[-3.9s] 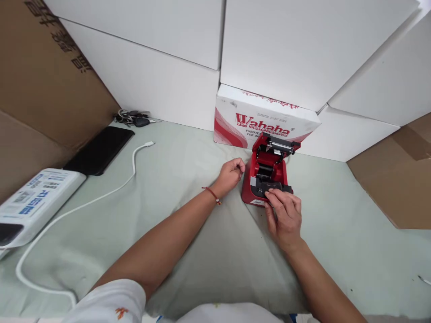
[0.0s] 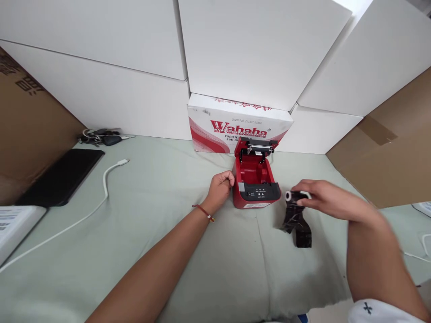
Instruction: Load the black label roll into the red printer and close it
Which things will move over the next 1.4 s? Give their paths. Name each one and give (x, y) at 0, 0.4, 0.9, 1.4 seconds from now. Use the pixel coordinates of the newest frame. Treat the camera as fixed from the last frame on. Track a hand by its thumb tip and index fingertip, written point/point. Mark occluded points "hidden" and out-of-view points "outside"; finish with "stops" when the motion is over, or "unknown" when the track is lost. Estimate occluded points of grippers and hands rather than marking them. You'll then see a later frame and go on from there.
black label roll: (296, 197) (256, 170) (250, 167) (250, 172)
right hand: (294, 199)/(286, 197) (261, 172)/(257, 168) (251, 168)/(246, 165) (261, 200)/(250, 195)

